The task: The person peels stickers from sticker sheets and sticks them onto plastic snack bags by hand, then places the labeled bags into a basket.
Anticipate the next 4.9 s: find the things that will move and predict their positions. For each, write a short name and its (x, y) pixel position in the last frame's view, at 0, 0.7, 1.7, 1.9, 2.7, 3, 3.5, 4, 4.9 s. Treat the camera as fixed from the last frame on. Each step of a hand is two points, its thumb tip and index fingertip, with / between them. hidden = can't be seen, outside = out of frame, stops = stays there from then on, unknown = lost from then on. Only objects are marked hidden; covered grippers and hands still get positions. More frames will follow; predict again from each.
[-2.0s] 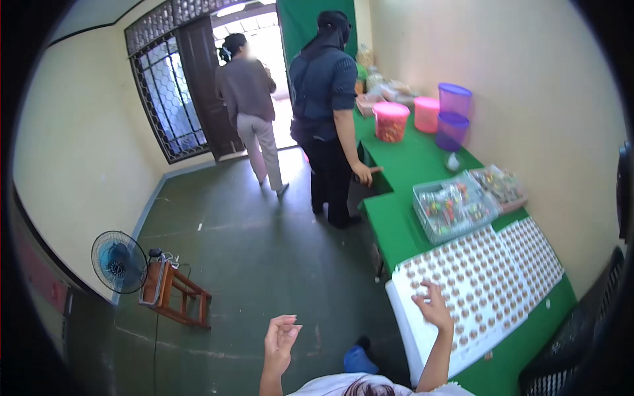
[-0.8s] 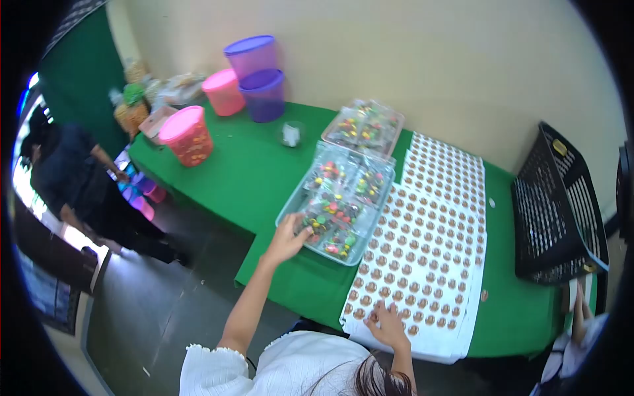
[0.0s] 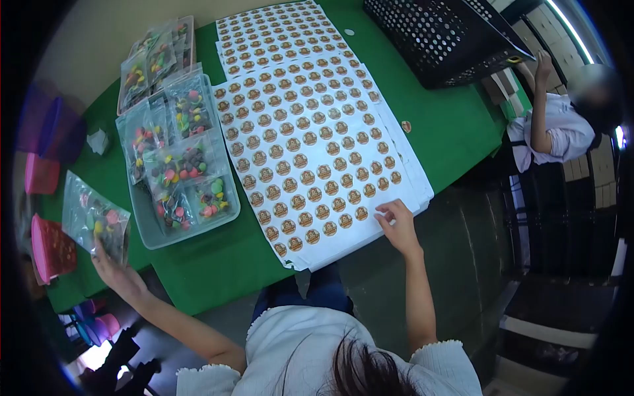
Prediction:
clear zip bag of colorful snacks: (96, 218) (266, 127) (235, 119) (248, 103) (322, 86) (319, 85) (285, 80) (290, 80) (299, 108)
round brown logo sticker: (362, 213) (361, 212) (360, 213) (382, 241) (341, 98) (337, 97) (304, 91) (303, 95) (332, 124)
left hand: (101, 245)/(97, 234) (241, 184)/(253, 136) (224, 121)/(214, 106) (226, 121)/(217, 105) (345, 109)/(306, 85) (326, 98)/(301, 88) (296, 96)/(277, 91) (291, 99)/(274, 96) (289, 103)/(277, 96)
right hand: (378, 218)/(380, 210) (366, 207)/(368, 207) (368, 216)/(369, 212) (390, 235)/(388, 230) (348, 91)/(365, 68) (343, 92)/(360, 68) (295, 86)/(301, 81) (302, 99)/(294, 77) (335, 129)/(325, 112)

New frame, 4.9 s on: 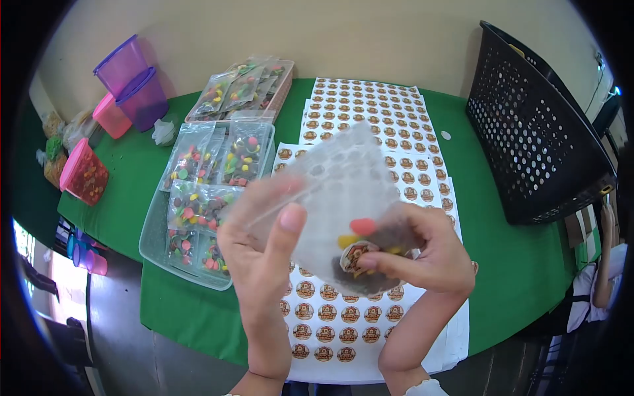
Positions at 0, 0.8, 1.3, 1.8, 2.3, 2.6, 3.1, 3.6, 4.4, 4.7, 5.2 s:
clear zip bag of colorful snacks: (332, 213) (379, 224) (379, 206) (426, 289) outside outside (540, 388) (583, 300) (612, 227) hidden hidden
round brown logo sticker: (359, 258) (375, 242) (381, 234) hidden hidden hidden hidden hidden hidden hidden hidden
left hand: (295, 205)/(293, 187) (367, 223)/(372, 223) (357, 199)/(355, 200) (393, 245)/(390, 241) outside outside (545, 379)/(539, 382) (587, 285)/(582, 287) (597, 259)/(584, 245) (583, 276)/(577, 264) (506, 379)/(492, 376)
right hand: (365, 264)/(365, 233) (391, 220)/(391, 217) (405, 195)/(412, 202) (441, 326)/(450, 328) outside outside (542, 388)/(544, 385) (579, 316)/(578, 308) (608, 259)/(608, 251) unknown

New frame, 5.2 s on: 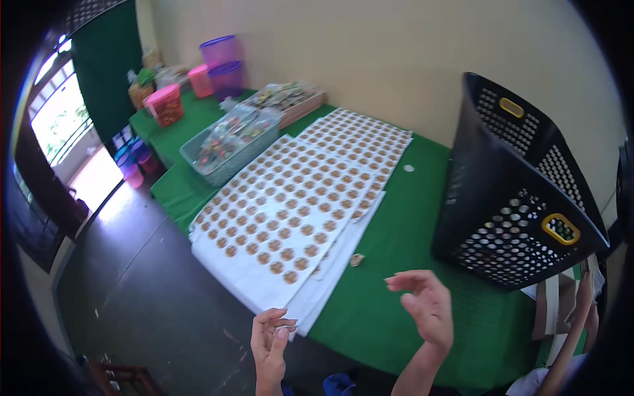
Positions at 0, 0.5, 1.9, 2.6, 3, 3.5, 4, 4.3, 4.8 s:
clear zip bag of colorful snacks: (220, 145) (220, 145) (220, 145) (223, 147) (223, 140) (268, 141) (298, 131) (301, 140) (296, 133)
round brown logo sticker: (231, 251) (231, 251) (231, 247) (240, 225) (243, 232) (285, 181) (295, 137) (290, 143) (288, 141)
left hand: (285, 331)/(277, 313) (137, 322)/(139, 314) (185, 182)/(185, 178) (216, 155)/(231, 133) (218, 141)/(224, 122) (259, 148)/(264, 134) (288, 137)/(295, 123) (285, 132)/(296, 134) (281, 135)/(289, 130)
right hand: (403, 297)/(399, 278) (232, 249)/(235, 244) (230, 238)/(234, 243) (243, 228)/(246, 227) (246, 233)/(249, 233) (286, 183)/(295, 180) (298, 137)/(318, 131) (294, 142)/(305, 136) (290, 143)/(304, 138)

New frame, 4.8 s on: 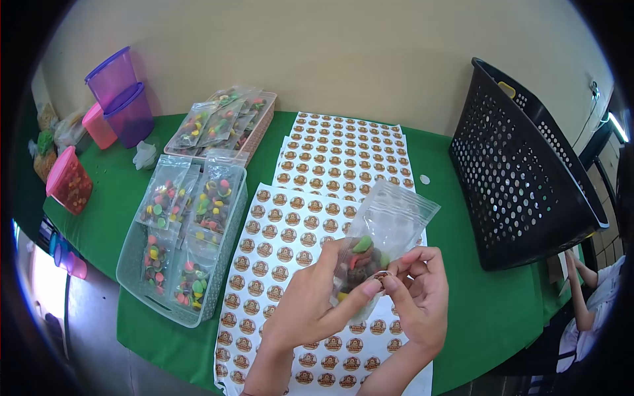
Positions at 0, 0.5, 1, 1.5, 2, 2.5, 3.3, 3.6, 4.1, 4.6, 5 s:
clear zip bag of colorful snacks: (376, 247) (373, 244) (382, 242) (378, 239) (379, 234) (406, 249) (392, 313) (396, 317) (423, 323) (519, 388) hidden
round brown logo sticker: (381, 279) (372, 276) (380, 272) (377, 270) (378, 265) (392, 287) (386, 336) (387, 337) (463, 382) outside hidden
left hand: (375, 281)/(353, 244) (375, 280)/(349, 241) (382, 278)/(358, 239) (376, 272)/(350, 233) (370, 261)/(355, 250) (385, 276)/(364, 240) (379, 278)/(378, 283) (389, 278)/(388, 282) (416, 301)/(416, 297) (535, 359)/(529, 361) unknown
right hand: (386, 279)/(406, 259) (377, 273)/(392, 255) (386, 270)/(401, 259) (389, 260)/(428, 233) (385, 266)/(392, 251) (393, 304)/(410, 256) (403, 283)/(398, 281) (405, 284)/(397, 280) (436, 319)/(445, 293) (537, 375)/(536, 371) unknown

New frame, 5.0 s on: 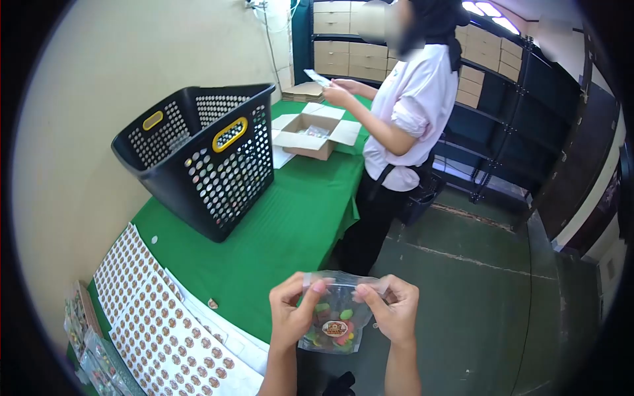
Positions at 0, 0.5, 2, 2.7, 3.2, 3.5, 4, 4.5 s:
clear zip bag of colorful snacks: (335, 313) (396, 237) (290, 132) (259, 71) hidden hidden hidden hidden
round brown logo sticker: (335, 328) (397, 251) hidden hidden hidden hidden hidden hidden
left hand: (322, 284)/(329, 281) (385, 238)/(373, 225) (287, 132)/(285, 129) (210, 126)/(181, 141) (212, 234)/(196, 246) (217, 219)/(200, 226) outside unknown
right hand: (361, 288)/(360, 286) (398, 257)/(406, 241) (297, 127)/(292, 128) (274, 88)/(278, 80) (284, 122)/(279, 112) (306, 176)/(298, 174) (293, 276)/(278, 277) outside/(273, 392)

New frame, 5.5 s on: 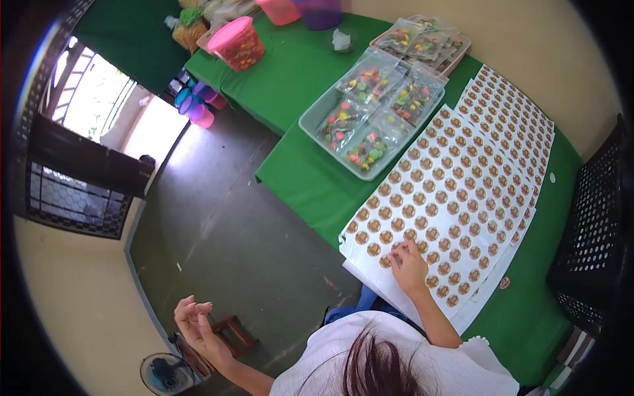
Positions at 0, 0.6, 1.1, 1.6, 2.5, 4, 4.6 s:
clear zip bag of colorful snacks: (371, 81) (371, 81) (371, 81) (375, 83) (486, 170) (425, 289) (346, 347)
round brown logo sticker: (385, 261) (385, 261) (386, 262) (386, 265) (518, 238) (407, 297) (339, 348)
left hand: (197, 315)/(191, 304) (283, 162)/(280, 151) (324, 74)/(325, 72) (372, 67)/(372, 65) (485, 142)/(482, 114) (414, 298)/(430, 286) (367, 371)/(361, 361)
right hand: (391, 258)/(394, 257) (392, 256)/(394, 256) (389, 256)/(392, 256) (385, 265)/(385, 264) (526, 243)/(548, 225) (399, 313)/(416, 296) (339, 351)/(362, 349)

